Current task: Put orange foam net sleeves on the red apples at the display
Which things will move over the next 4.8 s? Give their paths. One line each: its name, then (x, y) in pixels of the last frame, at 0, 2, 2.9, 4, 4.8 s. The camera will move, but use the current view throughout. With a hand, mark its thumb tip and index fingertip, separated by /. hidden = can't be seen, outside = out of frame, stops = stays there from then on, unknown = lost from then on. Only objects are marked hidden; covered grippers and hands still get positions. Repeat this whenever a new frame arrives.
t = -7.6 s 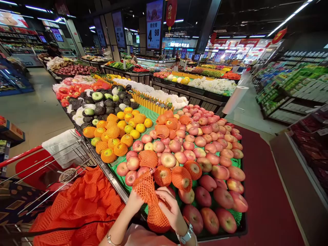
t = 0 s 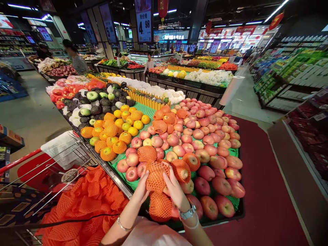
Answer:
orange foam net sleeve: (156, 178) (164, 171) (157, 176) (154, 179) (156, 181)
red apple: (156, 178) (164, 172) (157, 177) (154, 179) (156, 181)
right hand: (162, 174)/(161, 165) (159, 178)/(175, 167) (150, 183)/(163, 165) (157, 180)/(154, 167) (165, 183)/(162, 169)

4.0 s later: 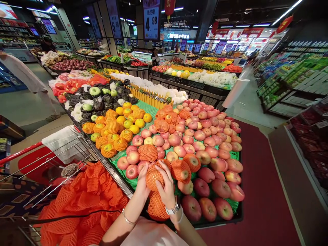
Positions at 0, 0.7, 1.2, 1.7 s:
left hand: (151, 166)/(150, 165) (152, 167)/(155, 166) (154, 167)/(157, 166) (156, 167)/(159, 164)
right hand: (157, 179)/(155, 167) (165, 182)/(163, 168) unknown

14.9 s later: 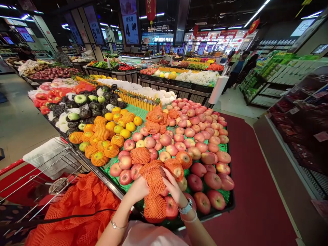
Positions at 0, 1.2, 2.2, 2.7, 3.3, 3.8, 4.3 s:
left hand: (155, 183)/(159, 185) (159, 182)/(158, 173) (144, 171)/(146, 160) (150, 173)/(151, 166) (153, 174)/(150, 164) (150, 175)/(154, 171) (149, 179)/(144, 167)
right hand: (162, 178)/(161, 168) (168, 172)/(168, 171) unknown

